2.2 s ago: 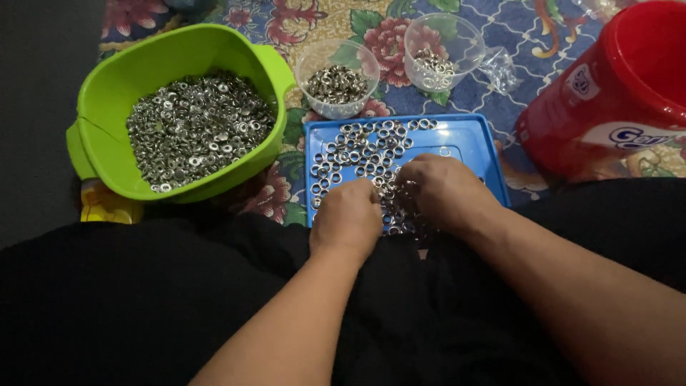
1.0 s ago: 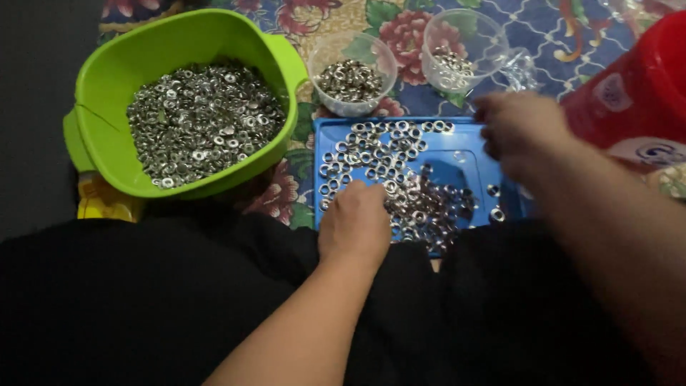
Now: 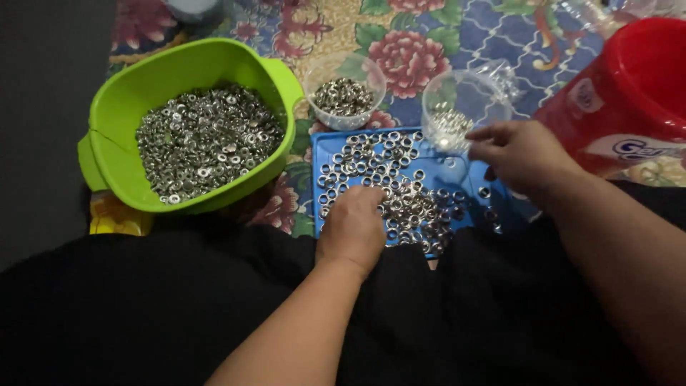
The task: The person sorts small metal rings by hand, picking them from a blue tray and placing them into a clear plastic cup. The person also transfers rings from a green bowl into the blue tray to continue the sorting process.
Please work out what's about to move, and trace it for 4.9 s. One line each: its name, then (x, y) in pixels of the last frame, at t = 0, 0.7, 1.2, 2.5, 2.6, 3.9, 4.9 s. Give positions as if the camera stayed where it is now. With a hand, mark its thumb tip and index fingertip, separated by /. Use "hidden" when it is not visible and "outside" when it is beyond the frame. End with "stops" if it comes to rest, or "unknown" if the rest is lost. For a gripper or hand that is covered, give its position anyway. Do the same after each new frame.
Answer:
clear plastic cup with a few metal rings: (463, 110) (470, 128) stops
left hand: (368, 214)/(384, 201) (387, 233)/(394, 216) (380, 224)/(387, 229) (376, 230)/(381, 227) (373, 224)/(376, 224) (393, 176)/(390, 170) (384, 181)/(386, 170)
right hand: (473, 153)/(469, 140) (476, 209)/(478, 206) (475, 203)/(478, 206) (409, 211)/(407, 208) (410, 212)/(405, 210) (398, 185)/(400, 177) (404, 186)/(399, 167)

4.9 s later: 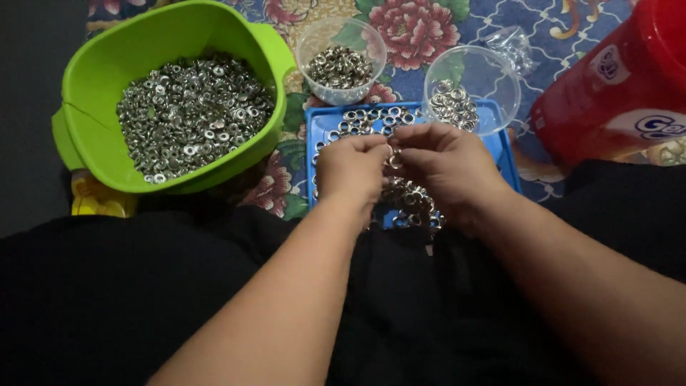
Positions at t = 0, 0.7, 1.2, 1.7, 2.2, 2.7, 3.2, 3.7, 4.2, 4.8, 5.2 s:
clear plastic cup with a few metal rings: (471, 91) (471, 91) (471, 91) (471, 91) (471, 91) (471, 91) (471, 91) (462, 85) (482, 120) (486, 100) (484, 110)
small cluster of silver rings: (392, 153) (390, 148) (403, 137) (460, 104) (501, 100) hidden hidden hidden hidden hidden hidden
left hand: (381, 152)/(383, 141) (377, 139)/(379, 134) (398, 128)/(392, 124) (450, 91)/(447, 105) (423, 104)/(430, 103) (446, 111)/(450, 117) (333, 58)/(336, 60) (440, 113)/(398, 90) (448, 152)/(418, 113) (460, 123)/(424, 114) (430, 112)/(439, 131)
right hand: (401, 157)/(396, 137) (399, 151)/(406, 124) (411, 142)/(424, 116) (472, 101)/(486, 82) (505, 90)/(527, 81) (454, 127)/(451, 95) (504, 136)/(506, 111) (491, 131)/(489, 103) (481, 147)/(475, 153) (480, 126)/(473, 115) (444, 120)/(445, 107)

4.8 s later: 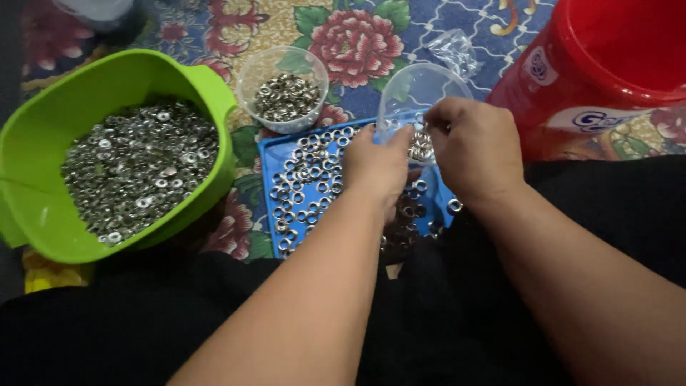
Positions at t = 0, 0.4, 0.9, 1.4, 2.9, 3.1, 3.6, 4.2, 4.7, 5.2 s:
left hand: (410, 130)/(378, 123) (380, 123)/(393, 139) (274, 83)/(295, 90) (326, 158)/(333, 156) (336, 175)/(327, 166) (339, 167)/(331, 159) (327, 173)/(320, 161) (332, 191)/(334, 178) (338, 175)/(342, 172) (260, 91)/(265, 82)
right hand: (433, 130)/(425, 119) (392, 130)/(390, 118) (363, 206)/(342, 168) (366, 210)/(358, 201) (345, 181)/(367, 148) (340, 173)/(355, 160) (417, 113)/(409, 94) (368, 200)/(357, 190) (358, 170)/(350, 155) (346, 221)/(347, 217)

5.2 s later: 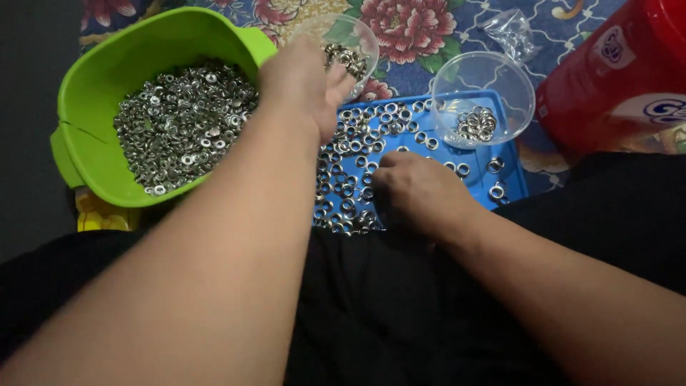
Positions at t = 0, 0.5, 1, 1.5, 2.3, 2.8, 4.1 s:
left hand: (312, 55)/(314, 48) (393, 147)/(391, 143) (383, 147)/(377, 137) (377, 150)/(369, 135) (354, 106)/(355, 92) (331, 40)/(326, 50) (418, 83)/(399, 87)
right hand: (384, 198)/(385, 194) (390, 149)/(392, 141) (392, 147)/(397, 133) (396, 141)/(402, 128) (387, 149)/(384, 137) (390, 174)/(379, 165) (422, 125)/(414, 115)

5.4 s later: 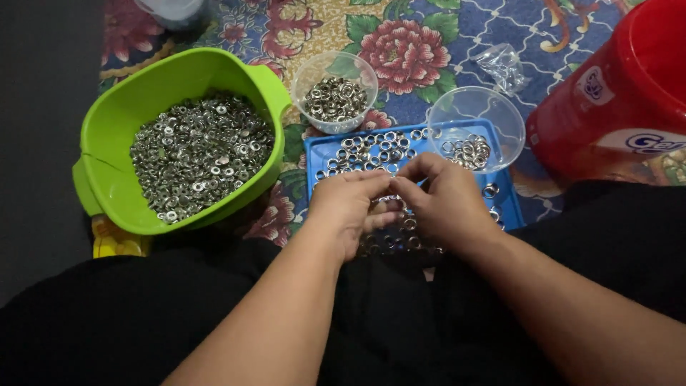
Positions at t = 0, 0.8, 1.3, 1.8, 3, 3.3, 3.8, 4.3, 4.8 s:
left hand: (388, 175)/(387, 176) (312, 85)/(309, 89) (382, 180)/(380, 173) (382, 172)/(388, 170) (365, 172)/(370, 170) (387, 172)/(381, 175) (381, 171)/(383, 177) (303, 96)/(308, 94) (357, 138)/(364, 137)
right hand: (397, 185)/(397, 183) (388, 221)/(385, 215) (386, 188)/(381, 178) (395, 169)/(402, 158) (392, 179)/(389, 170) (386, 180)/(386, 172) (385, 175)/(381, 169) (376, 226)/(367, 212) (389, 194)/(378, 186)

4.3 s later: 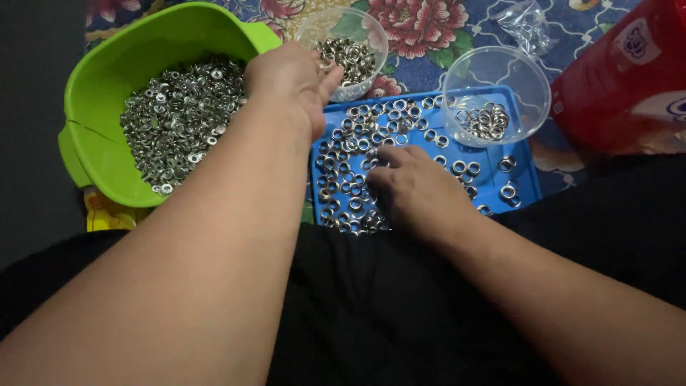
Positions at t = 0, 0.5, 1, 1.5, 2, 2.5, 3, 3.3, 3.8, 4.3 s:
small handful of silver rings: hidden hidden (385, 126) (384, 137) (373, 160) (376, 134) (380, 130) (381, 125) (374, 141) hidden
left hand: (301, 50)/(307, 49) (362, 98)/(370, 98) (370, 124)/(368, 123) (382, 129)/(376, 123) (381, 127)/(379, 131) (376, 116)/(369, 102) (375, 121)/(368, 97) (375, 125)/(360, 95) (371, 124)/(354, 100) (366, 132)/(368, 121)
right hand: (382, 196)/(372, 181) (397, 160)/(384, 152) (395, 134)/(393, 130) (394, 140)/(393, 130) (389, 146)/(391, 136) (393, 129)/(385, 121) (406, 128)/(404, 123) (408, 129)/(412, 121) (392, 130)/(399, 124) (367, 158)/(372, 142)

